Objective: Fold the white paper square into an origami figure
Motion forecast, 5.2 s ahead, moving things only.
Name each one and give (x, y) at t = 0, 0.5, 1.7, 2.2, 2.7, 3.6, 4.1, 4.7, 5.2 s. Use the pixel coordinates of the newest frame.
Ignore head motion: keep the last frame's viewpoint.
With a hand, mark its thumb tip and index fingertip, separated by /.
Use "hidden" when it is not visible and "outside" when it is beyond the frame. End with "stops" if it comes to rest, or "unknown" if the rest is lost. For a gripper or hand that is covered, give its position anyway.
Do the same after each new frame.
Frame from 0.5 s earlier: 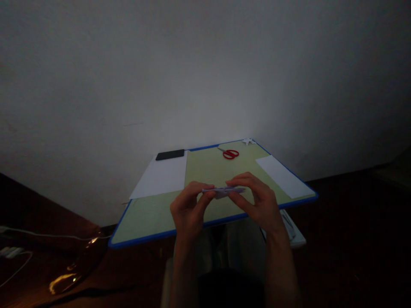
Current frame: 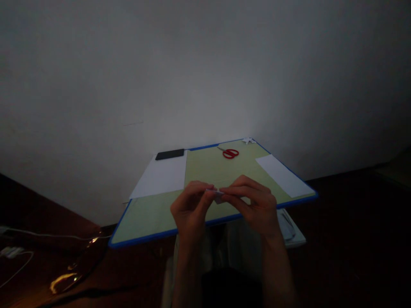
folded white origami paper: (218, 196) (210, 200) (205, 189) (202, 183) (204, 177) (216, 185) (214, 182) (219, 196) (208, 183)
left hand: (213, 192)/(211, 190) (200, 186)/(200, 192) (198, 181)/(197, 192) (206, 186)/(206, 196) (197, 185)/(202, 195) (223, 199)/(220, 198) (208, 183)/(211, 189) (212, 189)/(214, 201) (209, 179)/(212, 184)
right hand: (221, 198)/(218, 193) (211, 198)/(214, 199) (206, 196)/(210, 195) (214, 191)/(217, 196) (218, 188)/(223, 198) (218, 178)/(218, 182) (221, 183)/(220, 179) (218, 186)/(220, 195) (212, 186)/(208, 181)

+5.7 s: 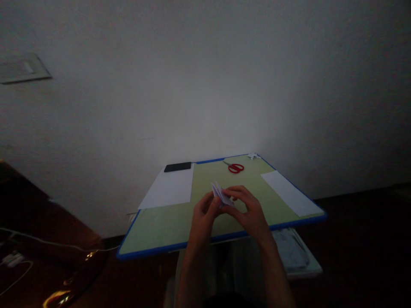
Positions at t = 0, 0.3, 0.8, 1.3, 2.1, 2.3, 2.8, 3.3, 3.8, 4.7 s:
left hand: (220, 197)/(223, 192) (219, 200)/(221, 194) (223, 199)/(222, 194) (214, 194)/(213, 189) (223, 201)/(212, 186) (228, 204)/(217, 188) (226, 201)/(212, 185) (225, 199)/(220, 191) (223, 202)/(217, 197) (220, 198)/(212, 196)
right hand: (222, 207)/(221, 192) (237, 195)/(231, 190) (227, 206)/(223, 190) (225, 207)/(221, 198) (229, 199)/(229, 184) (231, 198)/(229, 194) (232, 199)/(231, 199) (233, 200)/(229, 199) (229, 198)/(231, 189) (235, 215)/(225, 205)

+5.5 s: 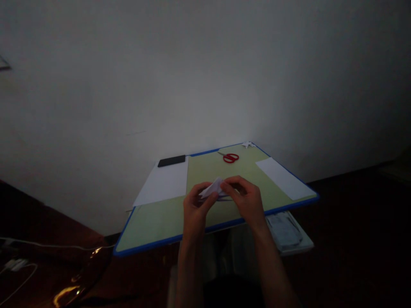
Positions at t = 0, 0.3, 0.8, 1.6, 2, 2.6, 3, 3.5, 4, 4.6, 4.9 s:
folded white origami paper: (215, 190) (217, 188) (219, 191) (220, 194) (223, 195) (220, 197) (214, 196) (215, 201) (217, 202) (219, 200) (217, 197)
left hand: (218, 193)/(213, 187) (225, 192)/(216, 181) (226, 194)/(219, 183) (226, 197)/(222, 185) (219, 193)/(217, 186) (229, 198)/(221, 194) (220, 194)/(214, 189) (217, 195)/(215, 193) (214, 192)/(212, 194) (222, 194)/(218, 193) (226, 197)/(223, 203)
right hand: (221, 185)/(223, 184) (223, 185)/(224, 178) (225, 183)/(223, 182) (225, 185)/(226, 185) (226, 185)/(226, 185) (225, 188)/(224, 187) (220, 192)/(217, 188) (220, 198)/(216, 193) (218, 199)/(219, 199) (225, 193)/(223, 198) (225, 190)/(224, 195)

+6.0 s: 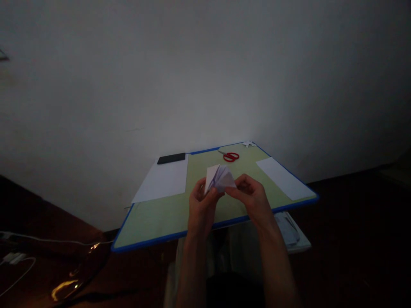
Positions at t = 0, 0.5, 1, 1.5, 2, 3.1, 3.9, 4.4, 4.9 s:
folded white origami paper: (218, 179) (219, 180) (216, 178) (212, 180) (213, 181) (212, 180) (210, 180) (207, 179) (211, 179)
right hand: (225, 188)/(234, 189) (229, 183)/(236, 171) (229, 180)/(233, 172) (224, 186)/(219, 182) (228, 191)/(218, 190) (227, 186)/(221, 182) (224, 189)/(222, 180) (222, 187)/(225, 188) (223, 189)/(227, 191)

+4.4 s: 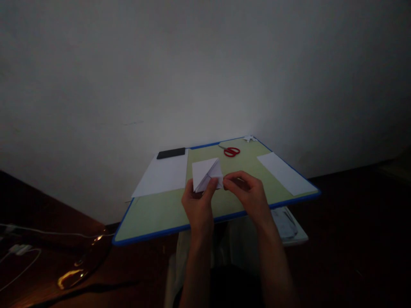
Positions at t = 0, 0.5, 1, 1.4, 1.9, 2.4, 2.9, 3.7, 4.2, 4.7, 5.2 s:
folded white origami paper: (207, 174) (211, 174) (213, 177) (211, 175) (213, 176) (215, 176) (203, 176) (223, 198) stops
left hand: (215, 179)/(206, 176) (218, 180)/(210, 177) (222, 181)/(217, 179) (221, 180)/(215, 176) (223, 181)/(217, 176) (225, 181)/(218, 176) (213, 178)/(202, 170) (224, 198)/(224, 194) (227, 198)/(225, 198) (225, 193)/(220, 188) (226, 195)/(223, 193)
right hand: (223, 181)/(226, 182) (223, 183)/(227, 185) (225, 187)/(228, 188) (224, 177)/(226, 178) (225, 179)/(230, 180) (226, 178)/(230, 178) (219, 180)/(219, 178) (231, 190)/(231, 193) (229, 192)/(229, 194) (228, 189)/(228, 180) (228, 192)/(228, 189)

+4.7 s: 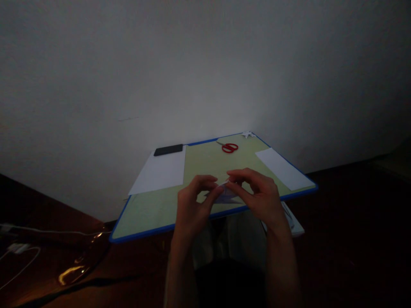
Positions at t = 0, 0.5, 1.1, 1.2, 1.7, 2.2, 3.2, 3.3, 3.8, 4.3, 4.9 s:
left hand: (223, 189)/(218, 184) (225, 191)/(221, 189) (226, 193)/(224, 193) (226, 193)/(223, 193) (224, 187)/(224, 178) (226, 185)/(229, 176) (227, 188)/(224, 187) (224, 185)/(225, 185) (230, 188)/(225, 186) (226, 189)/(220, 187) (226, 187)/(221, 187)
right hand: (227, 185)/(226, 176) (227, 188)/(226, 184) (227, 187)/(226, 183) (226, 187)/(225, 184) (227, 182)/(225, 178) (228, 179)/(228, 174) (226, 178)/(225, 178) (227, 177)/(226, 176) (226, 176)/(225, 175) (223, 179)/(220, 178) (225, 182)/(217, 176)

